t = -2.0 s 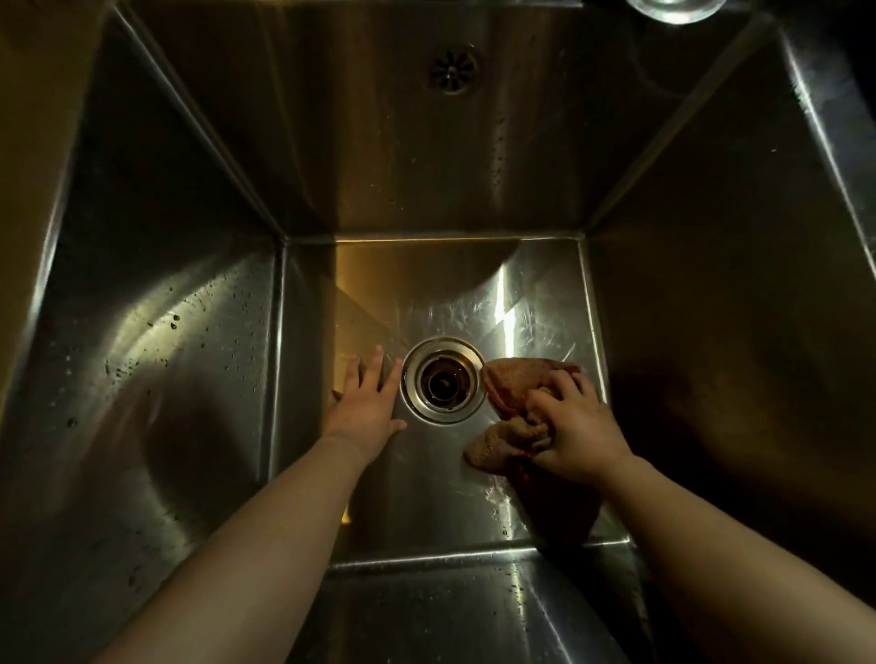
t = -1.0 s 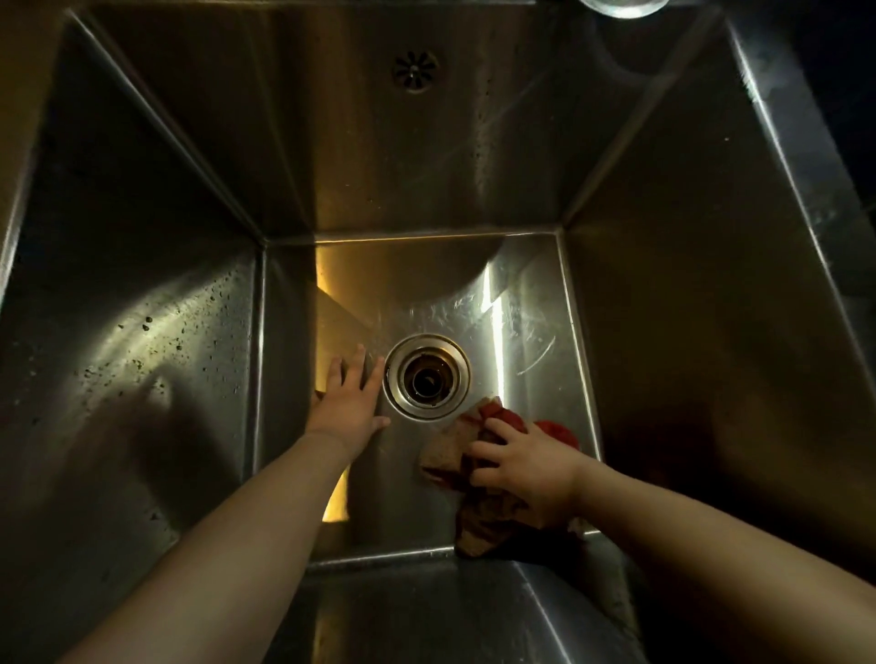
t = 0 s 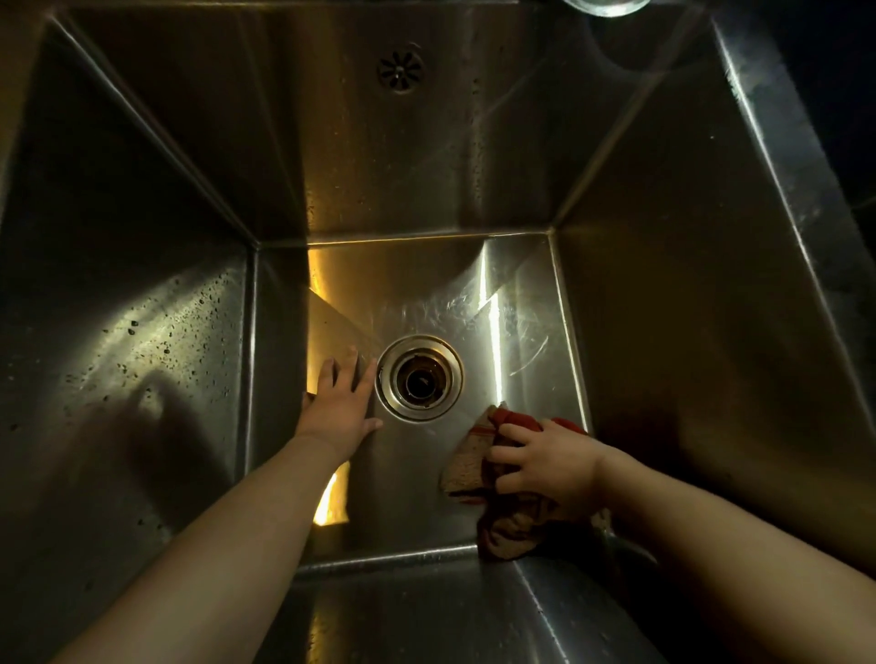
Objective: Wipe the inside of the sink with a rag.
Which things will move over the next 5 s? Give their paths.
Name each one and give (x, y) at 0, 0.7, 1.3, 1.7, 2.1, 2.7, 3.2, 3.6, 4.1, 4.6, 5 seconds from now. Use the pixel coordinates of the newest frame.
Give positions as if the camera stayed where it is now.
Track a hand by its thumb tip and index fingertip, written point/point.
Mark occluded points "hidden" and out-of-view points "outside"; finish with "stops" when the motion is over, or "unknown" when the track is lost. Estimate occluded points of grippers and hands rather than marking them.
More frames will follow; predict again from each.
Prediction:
red and brown rag: (513, 476) (519, 408) (508, 468) (493, 456) (487, 461) (506, 471) (460, 484) (445, 461) (458, 469) (467, 471) (468, 472)
left hand: (380, 418)/(374, 353) (380, 419)/(374, 353) (380, 419)/(374, 351) (380, 419)/(373, 351) (379, 419)/(372, 352) (378, 418)/(373, 351) (379, 418)/(374, 352) (379, 418)/(375, 353) (411, 392)/(408, 351) (477, 488)/(485, 402) (470, 482)/(489, 416)
right hand: (538, 512)/(491, 486) (535, 439)/(504, 403) (507, 505)/(476, 468) (512, 502)/(472, 431) (508, 501)/(463, 449) (527, 500)/(486, 468) (477, 516)/(433, 479) (430, 493)/(420, 438) (517, 396)/(515, 352) (500, 402)/(517, 338) (501, 401)/(514, 347)

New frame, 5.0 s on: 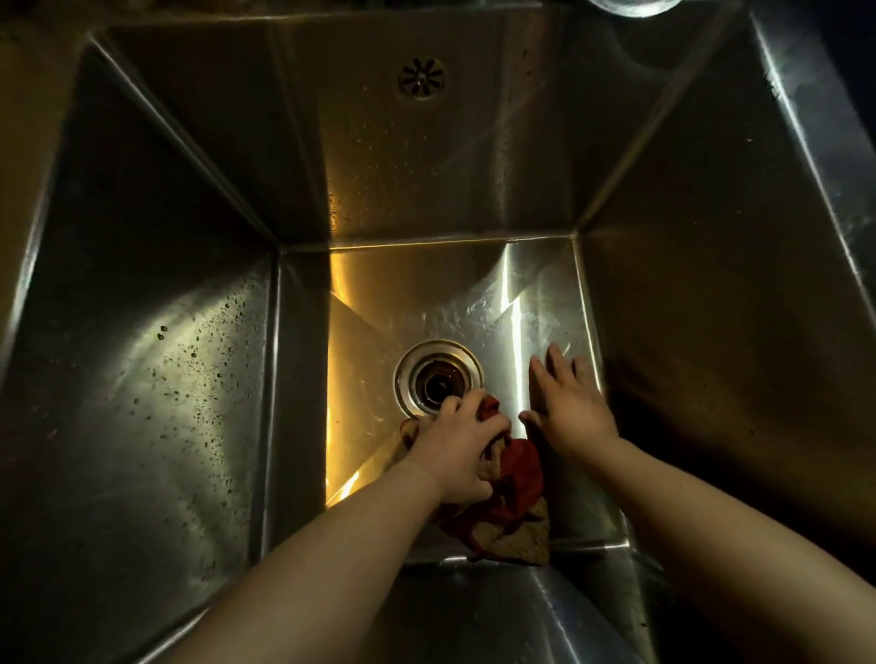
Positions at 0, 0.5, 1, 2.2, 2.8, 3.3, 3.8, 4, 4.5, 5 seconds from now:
red and brown rag: (486, 479) (399, 408) (370, 368) (348, 385) (338, 427) (340, 475) (335, 480) (332, 444) (372, 460) (436, 493)
left hand: (488, 489)/(508, 423) (386, 399)/(405, 343) (427, 399)/(403, 317) (359, 402)/(379, 359) (374, 452)/(381, 371) (349, 519)/(380, 449) (328, 500)/(376, 451) (324, 456)/(359, 397) (383, 473)/(422, 412) (453, 528)/(494, 484)
right hand: (520, 408)/(534, 352) (485, 415)/(521, 355) (484, 415)/(523, 354) (462, 411)/(517, 345) (454, 416)/(501, 350) (447, 429)/(492, 354) (448, 430)/(492, 353) (447, 430)/(491, 352) (481, 430)/(501, 348) (523, 432)/(533, 347)

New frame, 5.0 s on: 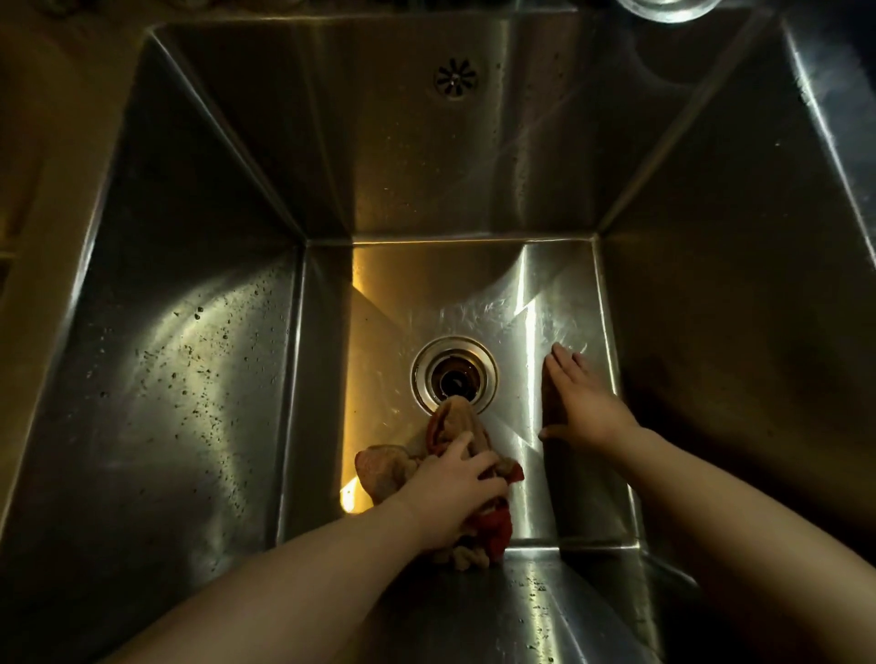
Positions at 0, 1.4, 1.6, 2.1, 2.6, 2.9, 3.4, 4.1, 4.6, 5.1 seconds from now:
red and brown rag: (449, 486) (338, 481) (328, 465) (338, 367) (328, 328) (324, 363) (319, 461) (372, 384) (485, 360) (533, 334)
left hand: (465, 520)/(507, 479) (328, 510)/(379, 478) (326, 480)/(371, 444) (337, 373)/(370, 330) (327, 321)/(347, 287) (328, 365)/(347, 329) (321, 469)/(350, 423) (389, 388)/(402, 348) (503, 374)/(521, 329) (500, 353)/(501, 302)
right hand: (537, 431)/(550, 347) (539, 431)/(551, 348) (539, 431)/(552, 349) (515, 425)/(544, 342) (510, 417)/(547, 338) (510, 416)/(546, 338) (511, 422)/(542, 345) (511, 421)/(543, 345) (537, 395)/(558, 328) (515, 372)/(527, 305)

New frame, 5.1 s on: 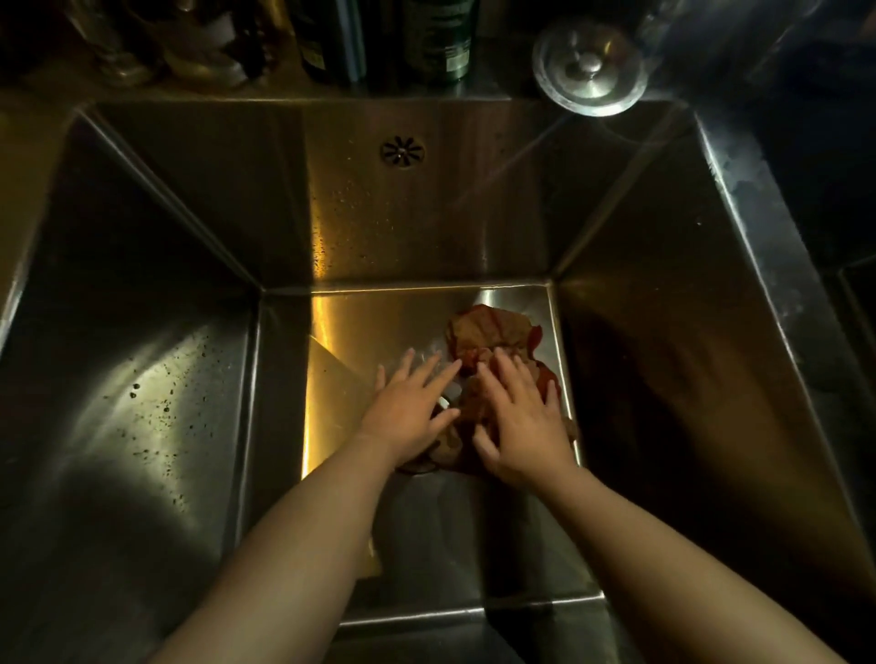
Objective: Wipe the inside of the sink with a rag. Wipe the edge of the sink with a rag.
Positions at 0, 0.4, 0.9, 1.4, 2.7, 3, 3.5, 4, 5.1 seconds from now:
red and brown rag: (490, 386) (498, 377) (522, 343) (529, 407) (453, 506) (449, 504) (421, 493) (343, 517) outside
left hand: (459, 405)/(459, 353) (433, 393)/(440, 351) (420, 392)/(427, 352) (423, 442)/(431, 398) (446, 523)/(451, 444) (428, 530)/(450, 448) (390, 526)/(436, 418) (304, 520)/(355, 408) outside
right hand: (474, 425)/(483, 357) (462, 420)/(457, 348) (510, 372)/(492, 322) (539, 466)/(508, 414) (469, 540)/(434, 475) (460, 528)/(430, 471) (445, 548)/(416, 455) (372, 581)/(338, 469) outside

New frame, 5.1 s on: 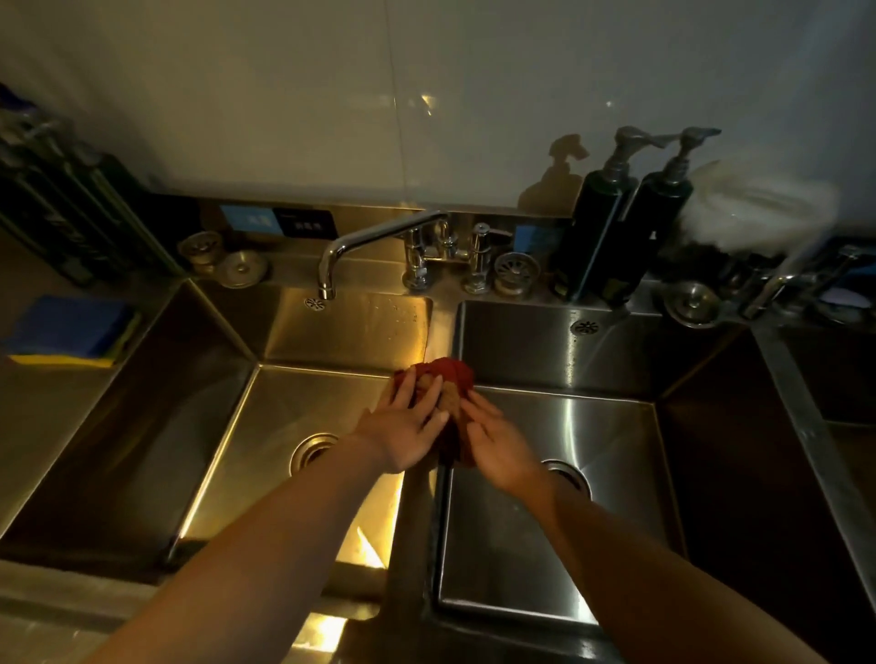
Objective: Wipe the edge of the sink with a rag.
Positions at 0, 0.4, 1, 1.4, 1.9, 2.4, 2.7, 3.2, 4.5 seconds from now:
red and brown rag: (438, 404) (437, 390) (440, 339) (441, 364) (435, 417) (434, 500) (428, 550) (425, 536) outside
left hand: (444, 415)/(442, 376) (439, 407)/(443, 362) (444, 351)/(447, 316) (439, 367)/(449, 330) (433, 427)/(442, 384) (425, 511)/(440, 453) (432, 557)/(433, 505) (430, 524)/(412, 467) outside/(503, 626)
right hand: (465, 416)/(456, 394) (443, 406)/(455, 369) (449, 351)/(455, 320) (454, 369)/(462, 341) (447, 431)/(454, 398) (447, 503)/(443, 485) (441, 562)/(444, 539) (437, 528)/(439, 483) outside/(529, 652)

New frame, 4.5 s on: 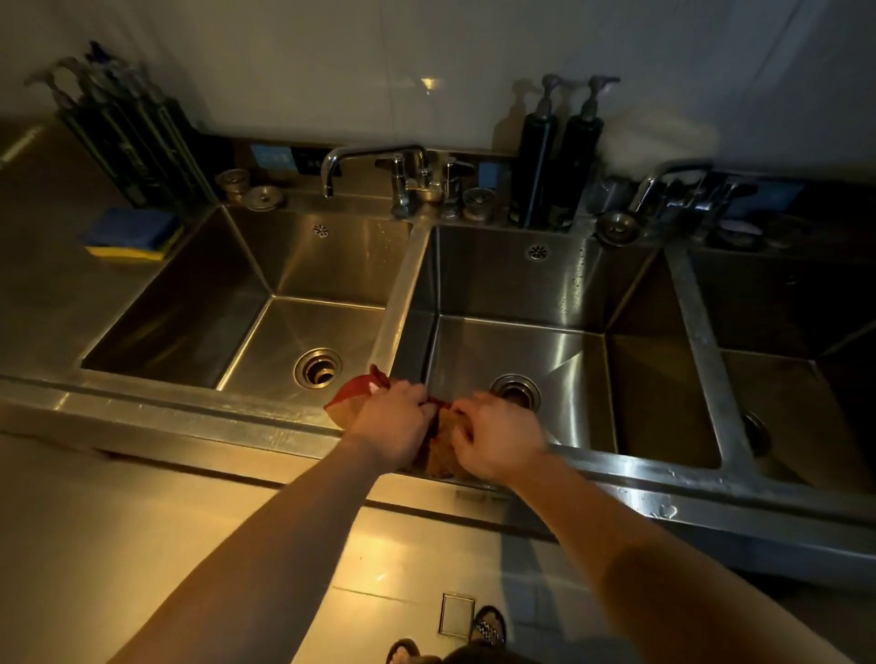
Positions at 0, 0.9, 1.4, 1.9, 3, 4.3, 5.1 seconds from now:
red and brown rag: (418, 422) (425, 433) (529, 443) (626, 453) (717, 422) (686, 292) (679, 269)
left hand: (426, 433)/(436, 406) (435, 450)/(444, 418) (549, 468)/(548, 432) (651, 464)/(634, 440) (709, 463)/(730, 412) (673, 322)/(693, 276) (663, 302)/(678, 254)
right hand: (446, 420)/(448, 409) (445, 447)/(452, 434) (561, 475)/(565, 464) (670, 467)/(657, 465) (718, 440)/(740, 389) (682, 299)/(696, 270) (681, 264)/(685, 247)

